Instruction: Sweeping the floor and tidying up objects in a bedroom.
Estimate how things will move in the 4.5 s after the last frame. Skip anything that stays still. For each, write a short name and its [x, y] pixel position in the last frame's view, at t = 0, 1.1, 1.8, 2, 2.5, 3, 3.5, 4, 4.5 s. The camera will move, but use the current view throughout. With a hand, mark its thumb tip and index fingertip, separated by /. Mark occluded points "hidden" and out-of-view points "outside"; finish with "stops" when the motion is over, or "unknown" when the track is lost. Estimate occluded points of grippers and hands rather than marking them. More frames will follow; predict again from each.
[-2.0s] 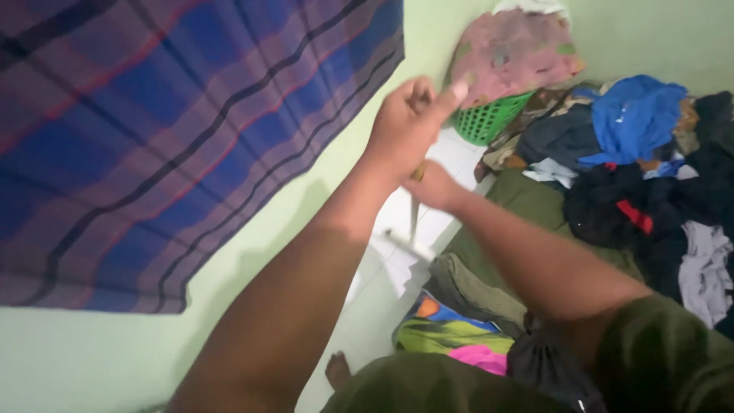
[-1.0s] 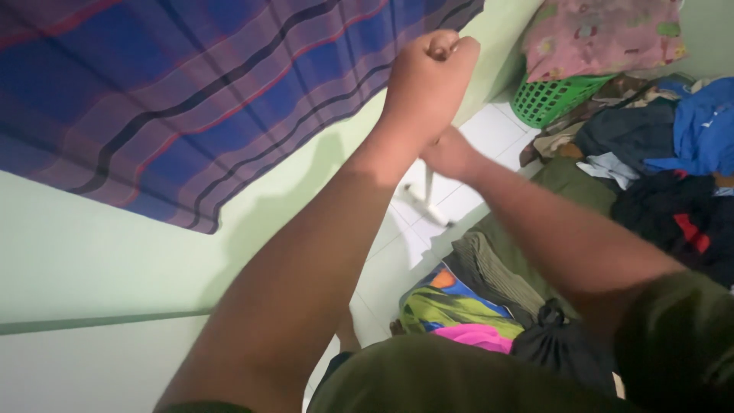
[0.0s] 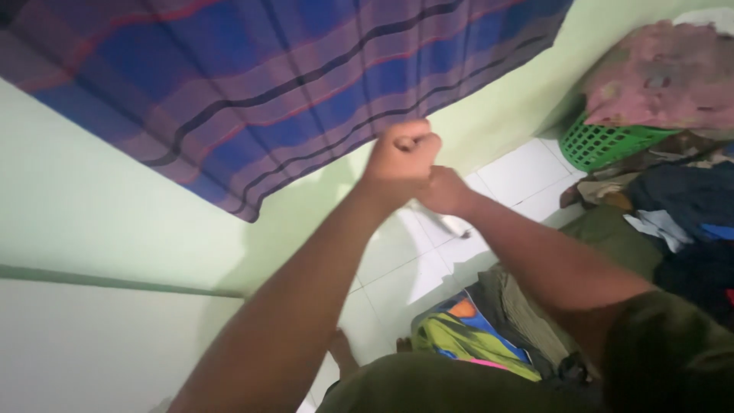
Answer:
broom with leopard-print handle: [450, 223] [467, 220] [440, 225] [500, 239] [423, 291] [447, 301] [358, 376] [407, 323] [367, 351]
left hand: [432, 141]/[422, 159] [457, 161]/[445, 177] [473, 115]/[446, 134] [498, 156]/[483, 172] [485, 201]/[462, 221] [466, 239]/[448, 258] [381, 308]/[372, 327] [390, 275]/[377, 289] [330, 257]/[316, 281]
right hand: [405, 187]/[403, 184] [426, 188]/[418, 183] [421, 182]/[416, 174] [462, 196]/[457, 189] [416, 237]/[417, 219] [414, 251]/[411, 243] [346, 321]/[343, 303] [362, 268]/[356, 259] [325, 292]/[327, 293]

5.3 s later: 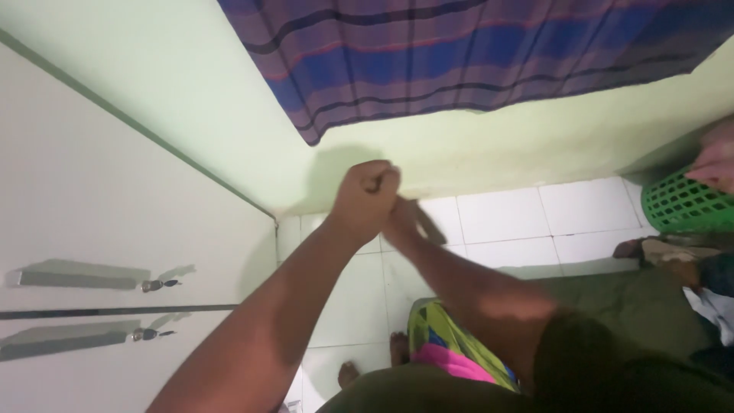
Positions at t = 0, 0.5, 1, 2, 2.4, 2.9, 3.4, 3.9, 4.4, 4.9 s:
broom with leopard-print handle: [422, 220] [348, 210] [335, 297] [258, 289] [269, 295] [224, 313] [264, 359] outside outside outside
left hand: [398, 175]/[393, 192] [330, 181]/[321, 202] [286, 231]/[285, 249] [176, 222]/[174, 252] [197, 263]/[196, 286] [118, 251]/[121, 281] [184, 325]/[183, 350] [118, 368]/[114, 395] outside outside
right hand: [368, 197]/[368, 201] [331, 209]/[331, 209] [297, 281]/[287, 266] [237, 278]/[234, 275] [230, 292]/[224, 288] [200, 286]/[192, 279] [235, 343]/[226, 338] [180, 383]/[165, 368] outside [183, 409]/[180, 387]

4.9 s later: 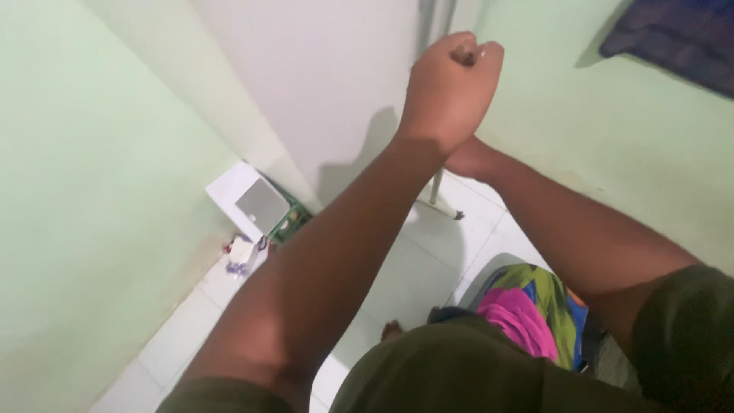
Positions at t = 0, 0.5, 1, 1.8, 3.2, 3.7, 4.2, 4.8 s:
broom with leopard-print handle: [437, 184] [484, 156] [474, 171] [430, 215] [435, 197] [437, 202] [440, 205] [459, 204]
left hand: [488, 53]/[461, 80] [552, 73]/[530, 84] [535, 87]/[516, 104] [479, 170]/[456, 174] unknown
right hand: [417, 148]/[414, 137] [481, 99]/[479, 97] [470, 115]/[476, 105] [421, 190]/[433, 173] [449, 129]/[452, 127] unknown

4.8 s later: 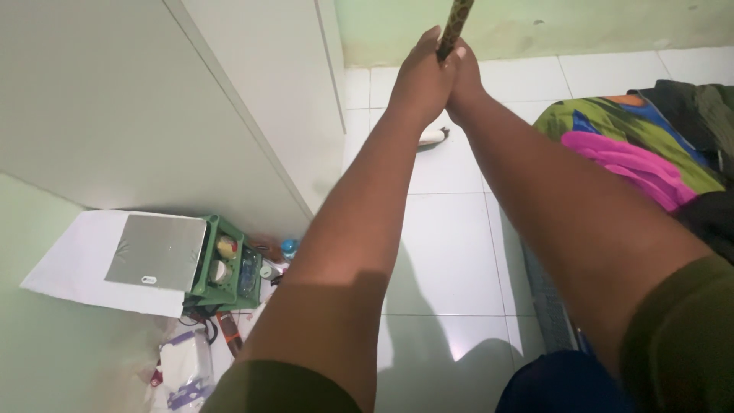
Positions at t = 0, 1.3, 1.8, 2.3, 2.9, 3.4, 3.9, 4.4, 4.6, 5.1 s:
broom with leopard-print handle: [444, 57] [456, 128] [449, 128] [442, 128] [450, 124] [454, 127] [461, 113] [454, 134] [457, 145] [497, 139]
folded banknote: [359, 262] [359, 262] [359, 262] [357, 260] [359, 264] [358, 263] [359, 265] [362, 272] [362, 274] [367, 275]
left hand: [456, 51]/[439, 32] [385, 286]/[372, 272] [381, 286]/[365, 267] [377, 287]/[364, 268] [380, 294]/[376, 285] [370, 288]/[367, 286] [368, 287]/[368, 274] [379, 290]/[374, 282] [380, 293]/[376, 286] [381, 287]/[374, 297]
right hand: [425, 53]/[424, 53] [489, 74]/[485, 83] unknown

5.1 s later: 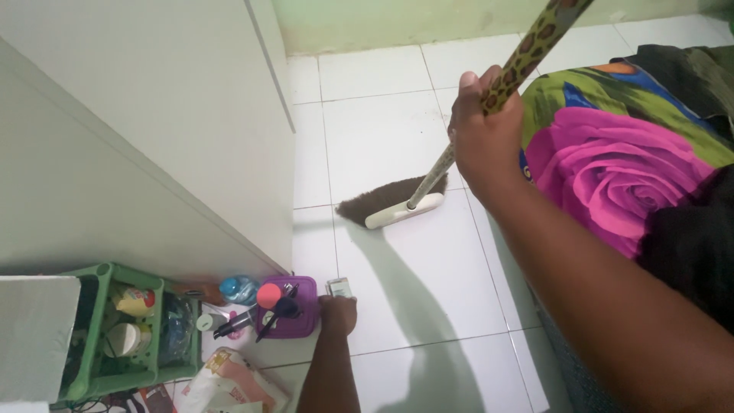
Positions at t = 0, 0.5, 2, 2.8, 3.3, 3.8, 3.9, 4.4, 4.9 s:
broom with leopard-print handle: [482, 115] [489, 117] [466, 128] [435, 115] [448, 117] [452, 112] [456, 107] [405, 58] [407, 12]
folded banknote: [338, 289] [347, 287] [270, 300] [306, 317] [307, 315] [305, 315] [304, 312] hidden hidden
left hand: [355, 300]/[348, 312] [345, 298]/[350, 288] [278, 315]/[249, 289] [309, 324]/[283, 321] [310, 319]/[293, 319] [307, 319]/[304, 333] [308, 317]/[309, 331] [448, 65]/[378, 50] [429, 38]/[416, 50]
right hand: [465, 76]/[475, 105] [475, 80]/[481, 110] [458, 80]/[467, 102] [421, 72]/[424, 88] [453, 49]/[452, 66] [449, 61]/[454, 78] [449, 63]/[450, 81] [387, 85]/[388, 97] [417, 89]/[420, 78]

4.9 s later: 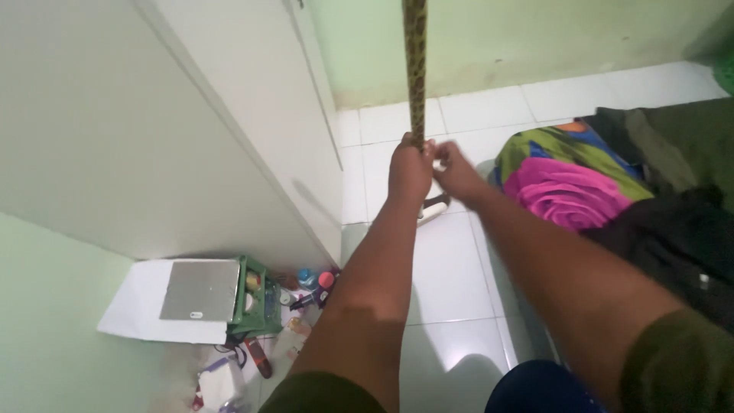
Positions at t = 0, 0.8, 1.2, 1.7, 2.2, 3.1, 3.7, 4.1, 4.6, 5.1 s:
broom with leopard-print handle: [417, 126] [439, 73] [432, 122] [435, 133] outside outside outside [527, 93] outside [466, 111]
left hand: [430, 141]/[424, 145] outside outside outside outside outside outside outside outside outside
right hand: [426, 163]/[429, 153] [424, 56]/[424, 56] [413, 94]/[414, 85] [416, 116]/[410, 110] outside [469, 78]/[464, 83] [463, 62]/[452, 53] [450, 110]/[434, 103] [418, 62]/[405, 60] [381, 126]/[366, 125]

